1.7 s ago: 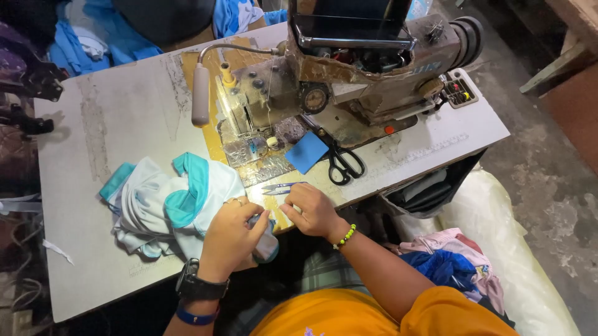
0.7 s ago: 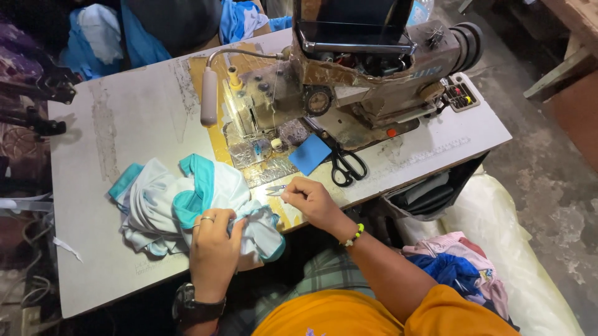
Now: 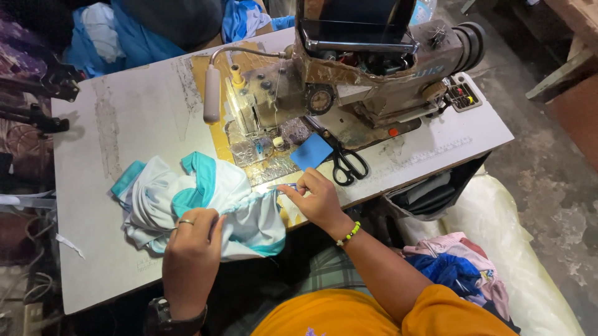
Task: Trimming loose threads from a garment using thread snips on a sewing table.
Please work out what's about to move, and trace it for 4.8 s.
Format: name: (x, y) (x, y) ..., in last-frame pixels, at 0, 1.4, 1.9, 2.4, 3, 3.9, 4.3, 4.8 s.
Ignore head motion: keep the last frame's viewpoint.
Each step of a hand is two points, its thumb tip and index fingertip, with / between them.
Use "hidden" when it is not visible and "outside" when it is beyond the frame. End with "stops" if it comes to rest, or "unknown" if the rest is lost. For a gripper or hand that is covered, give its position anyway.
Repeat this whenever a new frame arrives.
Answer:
left hand: (222, 219)/(215, 221) (234, 216)/(234, 219) (232, 219)/(230, 223) (228, 216)/(233, 203) (241, 221)/(235, 222) (261, 213)/(261, 210) (268, 208)/(265, 206) (224, 211)/(216, 207)
right hand: (281, 189)/(305, 195) (291, 186)/(314, 197) (287, 189)/(311, 201) (287, 191)/(310, 202) (286, 191)/(309, 205) (282, 200)/(307, 209) (286, 192)/(309, 206) (288, 187)/(316, 199)

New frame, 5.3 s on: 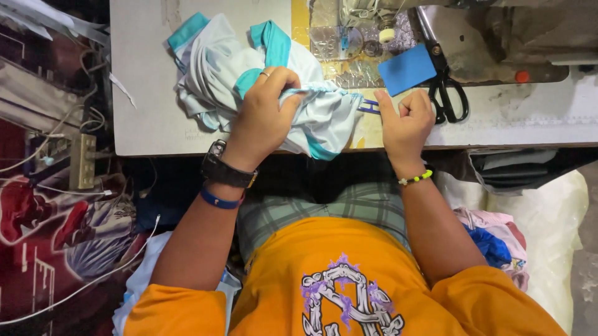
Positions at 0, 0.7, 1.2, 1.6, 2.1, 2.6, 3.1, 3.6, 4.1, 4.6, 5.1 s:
left hand: (300, 95)/(297, 90) (313, 92)/(310, 91) (305, 95)/(299, 100) (327, 107)/(321, 106) (315, 108)/(312, 110) (313, 107)/(306, 111) (317, 114)/(312, 114) (298, 103)/(289, 100) (295, 104)/(285, 103) (300, 105)/(293, 104) (299, 116)/(292, 117)

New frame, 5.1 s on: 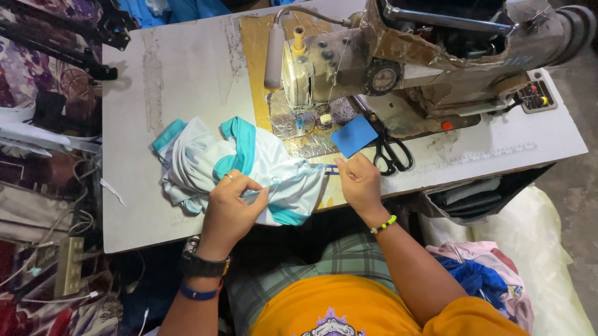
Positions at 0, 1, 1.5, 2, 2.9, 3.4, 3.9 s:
left hand: (264, 191)/(258, 193) (269, 186)/(266, 188) (262, 162)/(264, 184) (297, 182)/(278, 168) (264, 192)/(255, 189) (278, 177)/(278, 183) (311, 176)/(302, 176)

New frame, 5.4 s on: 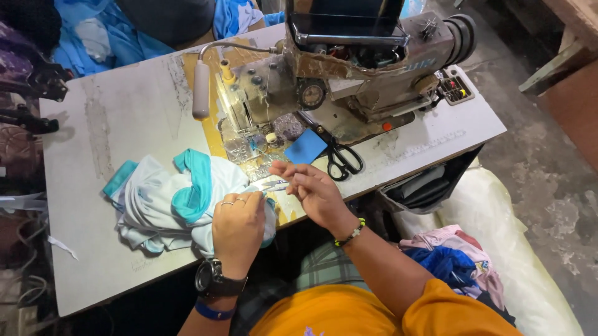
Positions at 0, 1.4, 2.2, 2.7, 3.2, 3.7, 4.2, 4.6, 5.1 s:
left hand: (261, 198)/(260, 195) (205, 202)/(204, 192) (219, 211)/(221, 209) (232, 210)/(230, 207) (239, 212)/(238, 209) (244, 217)/(238, 218) (241, 212)/(239, 211) (225, 215)/(222, 210) (226, 213)/(224, 217)
right hand: (295, 175)/(288, 176) (290, 178)/(287, 178) (285, 182)/(287, 185) (285, 182)/(285, 184) (285, 183)/(285, 184) (285, 184)/(284, 184) (284, 185)/(283, 185) (287, 182)/(286, 185) (289, 180)/(288, 184)

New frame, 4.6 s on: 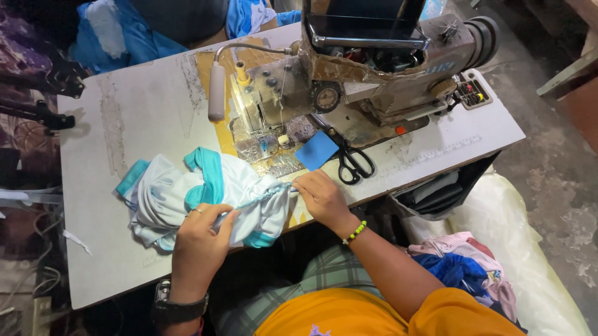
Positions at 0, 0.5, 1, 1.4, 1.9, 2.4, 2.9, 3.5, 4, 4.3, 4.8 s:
left hand: (235, 216)/(232, 211) (235, 214)/(233, 218) (226, 218)/(220, 219) (234, 220)/(234, 212) (237, 222)/(235, 221) (235, 225)/(236, 227) (236, 223)/(235, 223) (258, 213)/(257, 217) (248, 208)/(252, 203) (269, 203)/(263, 204) (267, 200)/(262, 205)

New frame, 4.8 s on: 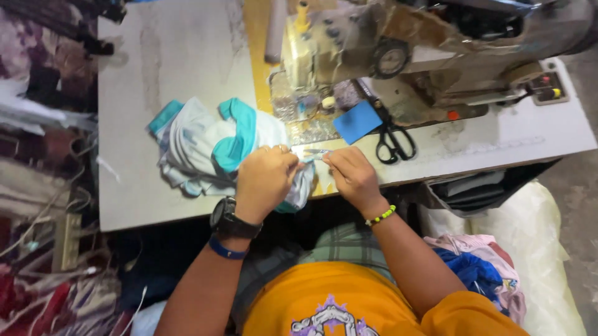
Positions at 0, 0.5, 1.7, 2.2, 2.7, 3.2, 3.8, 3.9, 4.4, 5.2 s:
left hand: (299, 164)/(293, 168) (243, 177)/(239, 174) (259, 172)/(255, 171) (258, 166)/(259, 168) (266, 176)/(262, 172) (275, 181)/(272, 178) (266, 185)/(264, 181) (264, 181)/(262, 182) (261, 183)/(253, 182) (257, 180)/(254, 182)
right hand: (324, 159)/(325, 160) (326, 147)/(331, 155) (331, 147)/(333, 153) (334, 145)/(335, 151) (333, 148)/(335, 152) (333, 150)/(334, 155) (332, 150)/(333, 156) (332, 149)/(334, 154) (333, 149)/(334, 153) (337, 151)/(334, 152)

